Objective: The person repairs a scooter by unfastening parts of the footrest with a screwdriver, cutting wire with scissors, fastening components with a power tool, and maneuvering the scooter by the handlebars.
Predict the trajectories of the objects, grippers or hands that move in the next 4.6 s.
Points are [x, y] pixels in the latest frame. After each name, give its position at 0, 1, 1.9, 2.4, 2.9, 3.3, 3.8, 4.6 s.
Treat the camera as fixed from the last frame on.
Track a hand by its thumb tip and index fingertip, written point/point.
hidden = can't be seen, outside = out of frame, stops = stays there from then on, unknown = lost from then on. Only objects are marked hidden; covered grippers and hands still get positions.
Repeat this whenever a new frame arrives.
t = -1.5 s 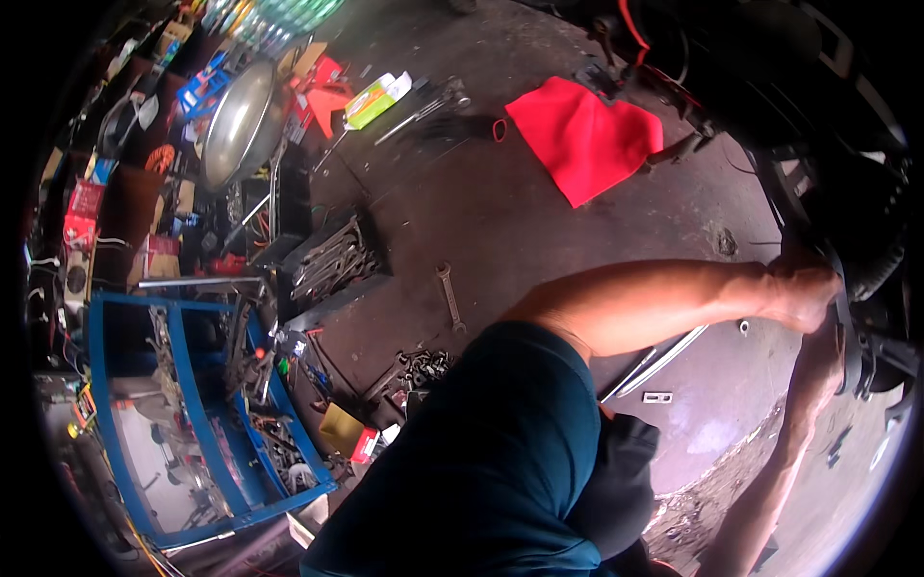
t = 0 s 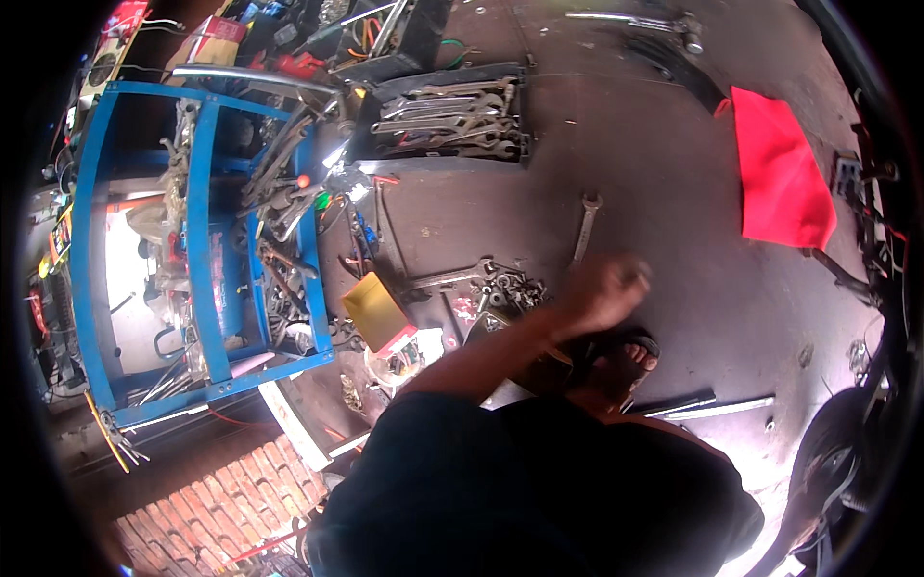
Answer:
purple-handled screwdriver: hidden hidden [577, 7] hidden [844, 499] [830, 516] hidden hidden
left hand: [635, 281]/[632, 276] [418, 134]/[393, 130] outside unknown
right hand: [814, 460]/[824, 448] [820, 441]/[827, 428] [804, 488]/[814, 474] [809, 474]/[818, 474] [813, 468]/[817, 465] [812, 470]/[818, 469] [825, 508]/[829, 500] [806, 496]/[803, 490]

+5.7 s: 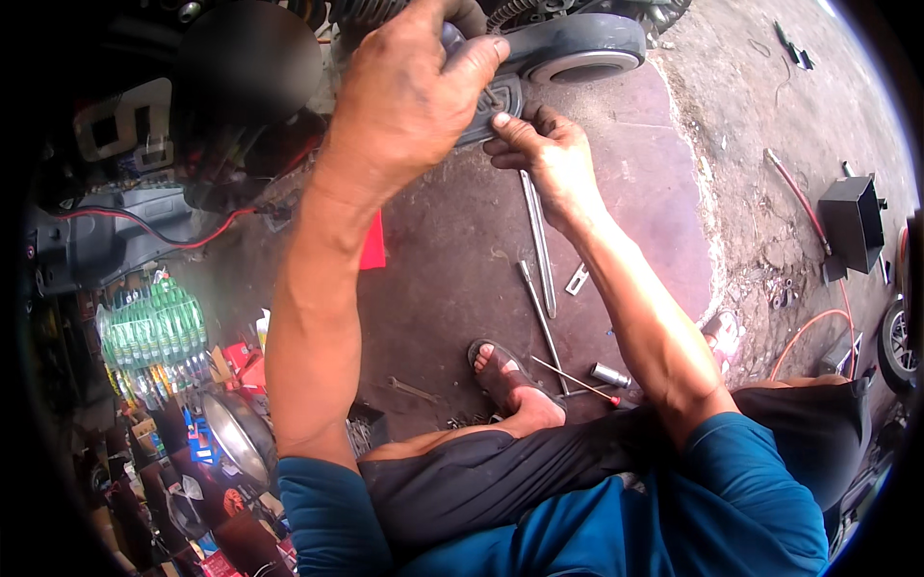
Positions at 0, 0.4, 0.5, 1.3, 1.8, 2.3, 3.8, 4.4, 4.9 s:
purple-handled screwdriver: [466, 61] [463, 64] [441, 66] [397, 69] [360, 79] hidden hidden [392, 241] hidden
left hand: [496, 41]/[470, 32] [501, 49]/[483, 41] [483, 37]/[463, 35] [430, 28]/[418, 39] [359, 13]/[365, 14] [473, 108]/[479, 88] [482, 109]/[478, 92] [430, 136]/[435, 125] [452, 143]/[456, 124]

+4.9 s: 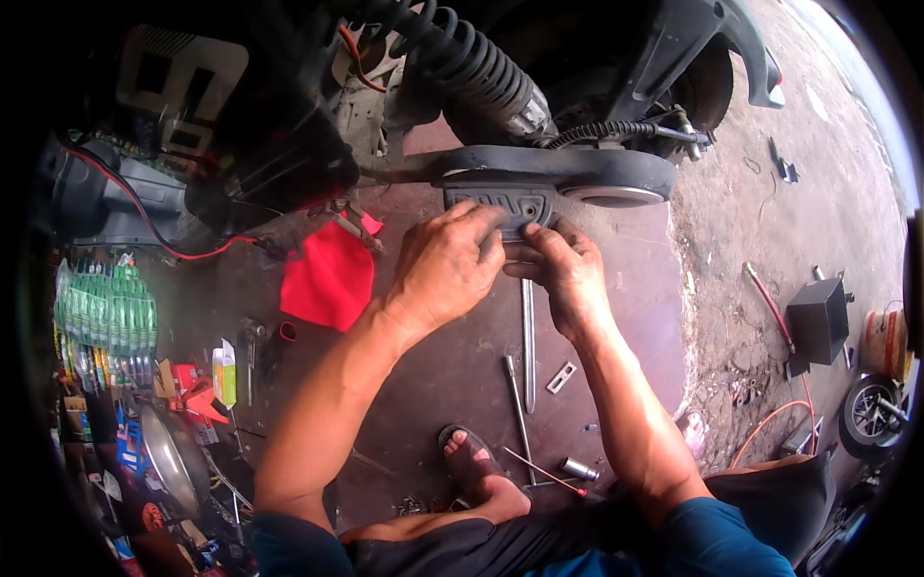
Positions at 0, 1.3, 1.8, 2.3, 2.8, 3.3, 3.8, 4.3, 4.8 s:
purple-handled screwdriver: hidden hidden hidden hidden [439, 311] [451, 298] [449, 289] [450, 256] [517, 162]
left hand: [494, 231]/[499, 213] [487, 266]/[499, 248] [493, 258]/[501, 239] [497, 243]/[505, 230] [498, 221]/[501, 214] [520, 210]/[523, 209] [523, 201]/[524, 199] [477, 166]/[483, 147] [512, 122]/[502, 105]

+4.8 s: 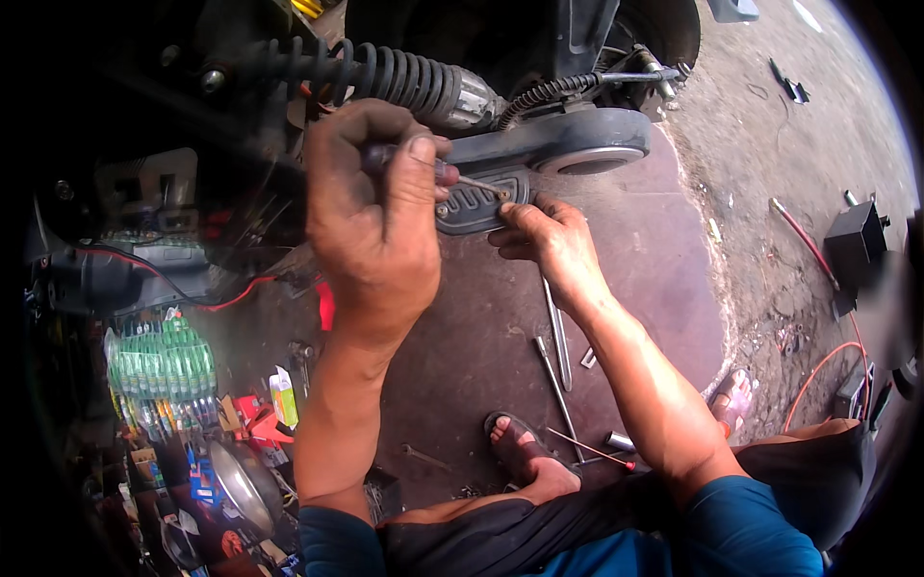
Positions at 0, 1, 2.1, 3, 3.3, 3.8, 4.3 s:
purple-handled screwdriver: [440, 172] [482, 180] hidden [489, 160] hidden hidden hidden
left hand: [423, 136]/[410, 122] [467, 148]/[472, 132] [483, 151]/[494, 117] [512, 170]/[520, 125] [505, 164]/[514, 118] [512, 155]/[531, 93] [527, 112]/[508, 62]
right hand: [511, 204]/[502, 210] [511, 205]/[504, 210] [514, 202]/[503, 213] [512, 203]/[505, 214] [510, 202]/[506, 213] [534, 199]/[543, 193] [497, 163]/[495, 149]

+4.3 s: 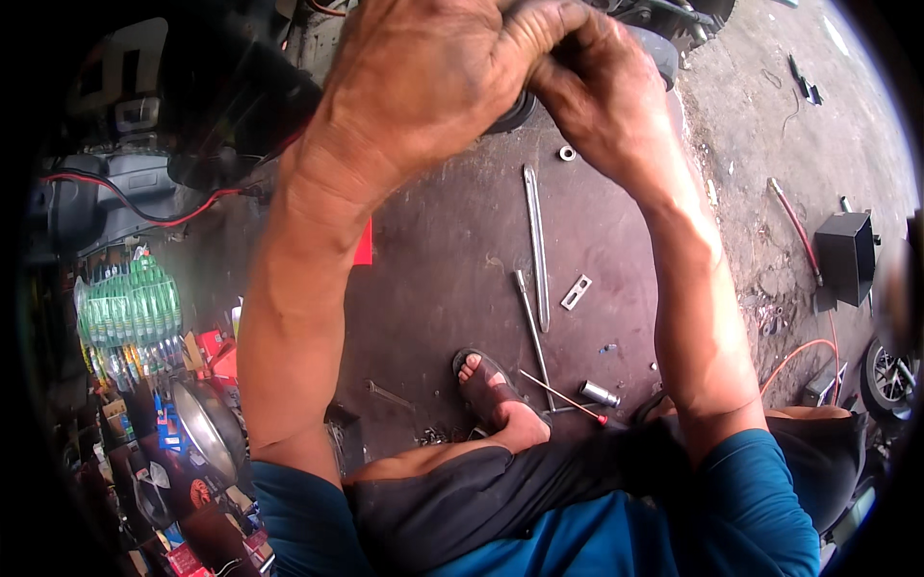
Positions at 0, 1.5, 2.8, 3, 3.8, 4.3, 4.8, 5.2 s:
left hand: [555, 2]/outside outside outside/[505, 5] [560, 13]/[498, 25] [494, 37]/[482, 37] [523, 3]/[511, 58] outside/[438, 41] outside/[445, 31]
right hand: [505, 57]/[505, 42] [510, 118]/[537, 111] [491, 116]/[499, 119] [492, 117]/[502, 119] [486, 123]/[498, 125] [487, 124]/[499, 126] [483, 123]/[496, 125] [494, 132]/[518, 119]

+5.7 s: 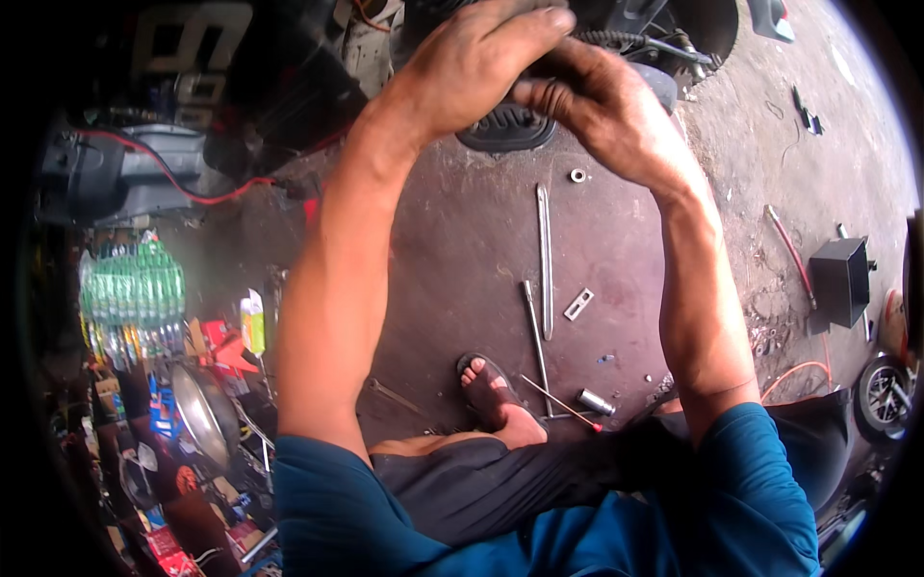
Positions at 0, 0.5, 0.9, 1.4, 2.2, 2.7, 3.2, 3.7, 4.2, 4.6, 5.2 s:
left hand: [550, 21]/[554, 12] [605, 14]/[578, 10] [628, 22]/[602, 19] [582, 8]/[566, 10] [593, 12]/[573, 8] [597, 12]/[572, 4] [627, 31]/[594, 18] [595, 11]/[576, 10] [602, 19]/[572, 15] [598, 16]/[560, 0] [598, 27]/outside
right hand: [519, 93]/[518, 59] [547, 67]/[541, 48] [555, 57]/[560, 41] [525, 69]/[519, 62] [528, 66]/[528, 52] [538, 73]/[542, 62] [559, 59]/[568, 49] [544, 63]/[552, 53] [544, 65]/[553, 54] [548, 59]/[561, 50] [534, 63]/[556, 49]

